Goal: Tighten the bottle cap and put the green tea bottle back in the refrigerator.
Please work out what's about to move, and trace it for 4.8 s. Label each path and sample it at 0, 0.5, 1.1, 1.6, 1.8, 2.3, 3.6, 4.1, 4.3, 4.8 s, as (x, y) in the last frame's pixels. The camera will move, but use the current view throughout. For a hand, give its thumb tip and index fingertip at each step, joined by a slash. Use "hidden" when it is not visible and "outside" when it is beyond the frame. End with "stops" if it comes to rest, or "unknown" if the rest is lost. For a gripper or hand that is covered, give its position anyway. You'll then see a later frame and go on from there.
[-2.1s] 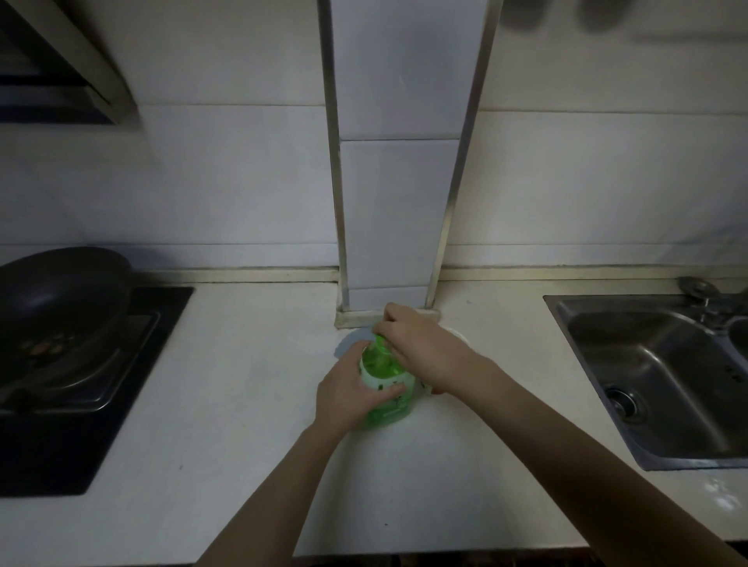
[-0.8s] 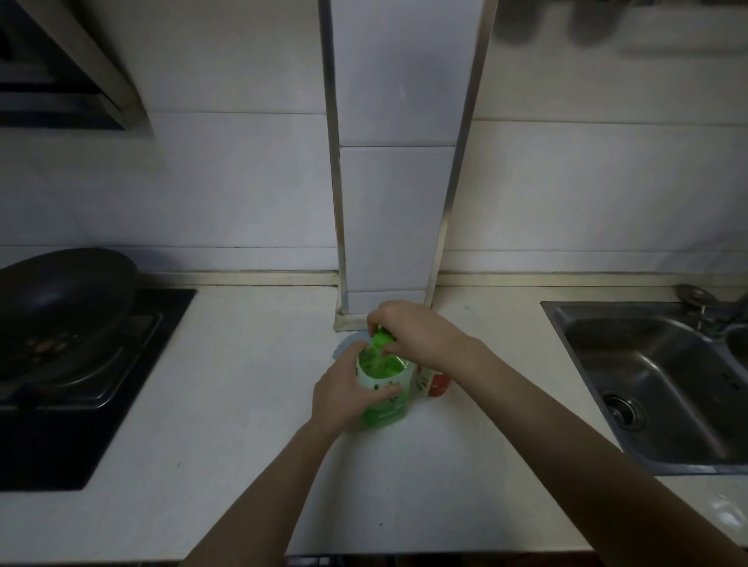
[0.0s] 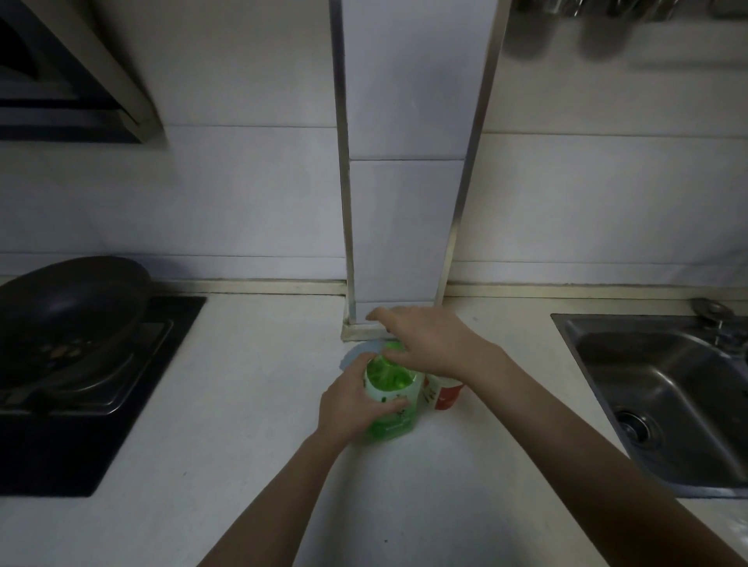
green tea bottle: (392, 395) (393, 400) (400, 404) (401, 405) (401, 406) (397, 407) (358, 363) (182, 371) (28, 417) outside
green bottle cap: (394, 348) hidden hidden hidden hidden hidden (345, 317) (140, 286) outside hidden
left hand: (415, 402)/(387, 359) (416, 403)/(390, 362) (420, 408)/(396, 365) (423, 408)/(393, 366) (421, 407)/(389, 358) (423, 405)/(384, 356) (380, 367)/(332, 344) (221, 355)/(128, 325) (76, 393)/outside unknown
right hand: (377, 341)/(371, 317) (390, 368)/(403, 358) (379, 349)/(411, 356) (375, 353)/(398, 350) (375, 349)/(405, 359) (402, 358)/(401, 367) (403, 330)/(404, 336) (277, 354)/(251, 367) (169, 403)/(137, 413) outside

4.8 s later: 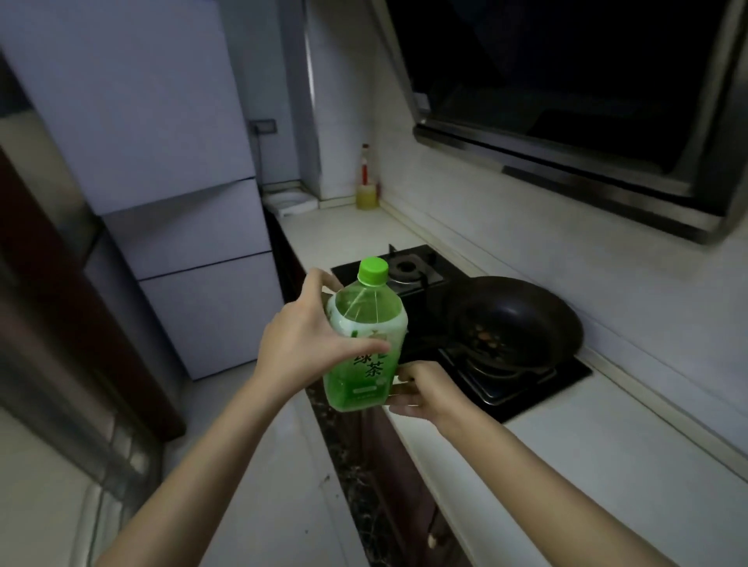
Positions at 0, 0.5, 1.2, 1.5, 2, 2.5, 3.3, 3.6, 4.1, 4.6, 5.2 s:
green tea bottle: (365, 343) (236, 296) (181, 197) (171, 174) (103, 159) (31, 137) (35, 108) (36, 112) (39, 111) (45, 117) (75, 119)
green bottle cap: (373, 270) (222, 227) (157, 138) (145, 117) (74, 104) (4, 86) (8, 59) (25, 67) (15, 64) (19, 63) (52, 61)
white upper refrigerator door: (138, 103) (138, 103) (138, 103) (138, 103) (138, 103) (138, 103) (138, 103) (103, 55) (98, 59) (91, 54) (106, 44)
left hand: (393, 345)/(344, 293) (250, 292)/(216, 239) (185, 193)/(147, 163) (176, 167)/(135, 141) (104, 150)/(67, 127) (27, 128)/outside (28, 96)/(17, 84) (41, 99)/(25, 88) (35, 97)/(22, 87) (37, 102)/(28, 93) (74, 103)/(57, 98)
right hand: (401, 377)/(385, 376) (301, 337)/(286, 336) (232, 241)/(221, 242) (222, 215)/(211, 218) (156, 202)/(147, 203) (90, 177)/(82, 177) (86, 138)/(80, 143) (74, 143)/(72, 150) (84, 139)/(78, 142) (88, 142)/(84, 143) (129, 152)/(129, 158)

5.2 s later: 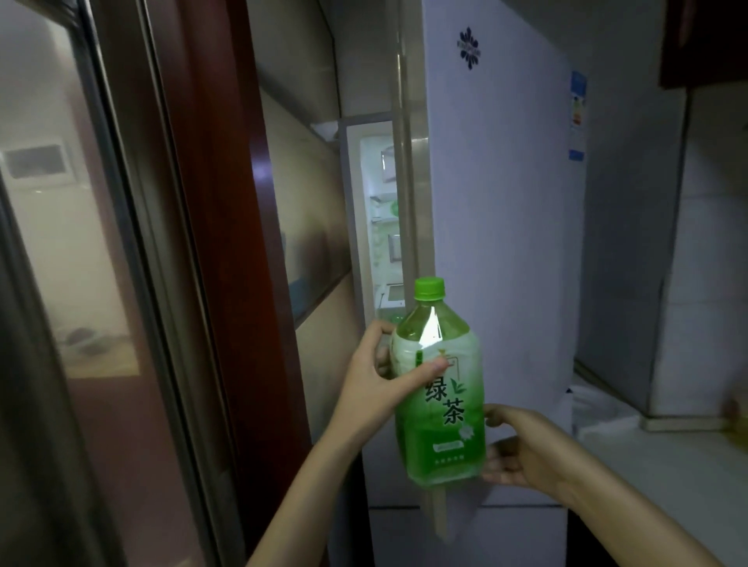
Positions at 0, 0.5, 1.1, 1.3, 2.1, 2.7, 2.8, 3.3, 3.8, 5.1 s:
green tea bottle: (438, 393) (572, 435) outside outside (418, 384) (410, 318) (410, 302) (416, 279) (417, 265) (411, 264)
green bottle cap: (429, 288) (534, 312) outside outside (408, 298) (406, 265) (407, 253) (417, 238) (414, 230) (408, 235)
white upper refrigerator door: (503, 246) (555, 245) (719, 260) outside (646, 280) stops
left hand: (450, 367)/(412, 344) (587, 415)/(527, 384) outside outside/(713, 423) (422, 374)/(402, 343) (418, 307)/(400, 290) (419, 290)/(401, 275) (427, 264)/(412, 259) (423, 251)/(410, 243) (414, 265)/(403, 256)
right hand: (482, 422)/(472, 427) (654, 477)/(616, 469) outside outside (460, 416)/(456, 420) (436, 343)/(430, 343) (434, 326)/(429, 327) (431, 305)/(430, 301) (429, 291)/(428, 279) (433, 286)/(438, 279)

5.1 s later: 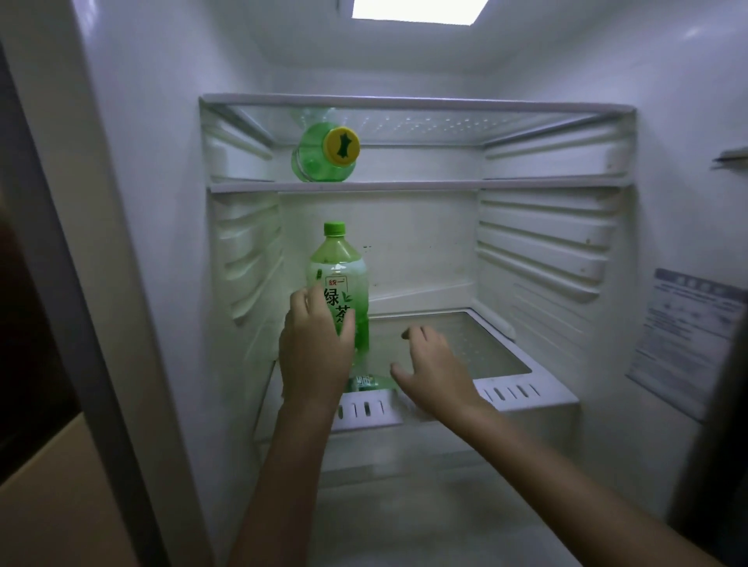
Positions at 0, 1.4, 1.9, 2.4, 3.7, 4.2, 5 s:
left hand: (350, 312)/(321, 286) outside unknown
right hand: (393, 359)/(402, 338) outside unknown

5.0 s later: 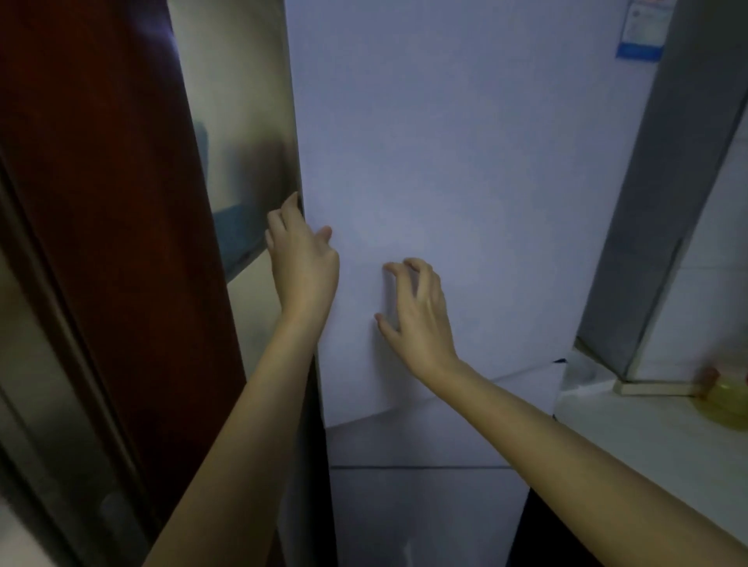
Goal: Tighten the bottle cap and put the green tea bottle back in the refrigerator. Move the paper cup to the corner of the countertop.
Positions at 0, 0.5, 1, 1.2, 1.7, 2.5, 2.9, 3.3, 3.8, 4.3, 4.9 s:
white upper refrigerator door: (456, 205) (449, 202) (450, 210) (450, 249) (450, 249) (450, 249) hidden hidden hidden hidden hidden
left hand: (319, 225)/(291, 189) (335, 253)/(328, 222) (342, 257)/(328, 222) (344, 290)/(336, 263) (439, 499)/(417, 459) outside unknown
right hand: (381, 314)/(391, 266) (367, 272)/(365, 224) (376, 253)/(366, 221) (375, 288)/(370, 254) (451, 508)/(460, 463) outside unknown

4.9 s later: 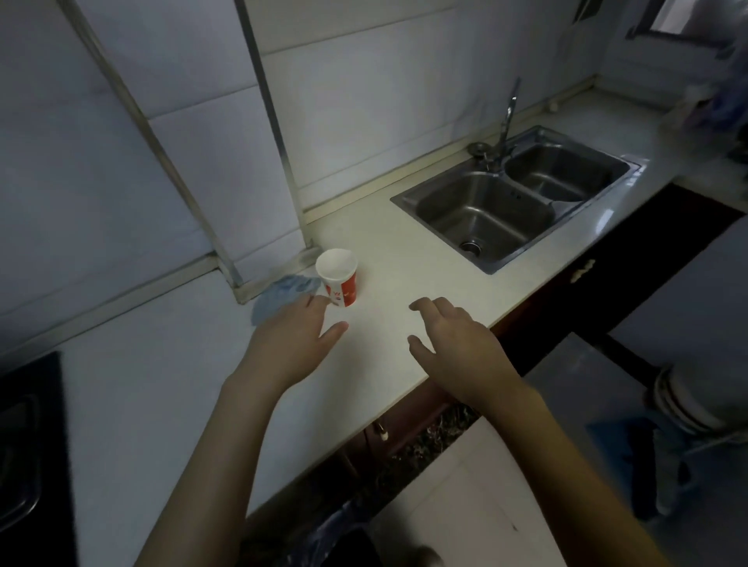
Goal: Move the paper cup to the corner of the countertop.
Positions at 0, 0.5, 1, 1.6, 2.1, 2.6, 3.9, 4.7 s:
red and white paper cup: (338, 277) (338, 277) (338, 277) (338, 272) (341, 269) (377, 246) (666, 179) (688, 134)
left hand: (347, 316)/(329, 295) (316, 274)/(304, 263) (340, 288)/(312, 268) (357, 275)/(326, 253) (356, 267)/(328, 248) (393, 247)/(354, 225) (681, 182)/(666, 151) (704, 135)/(682, 115)
right hand: (410, 329)/(411, 298) (360, 276)/(364, 254) (366, 263)/(360, 238) (352, 276)/(349, 266) (370, 283)/(361, 274) (394, 270)/(388, 267) (669, 214)/(659, 210) (695, 163)/(685, 161)

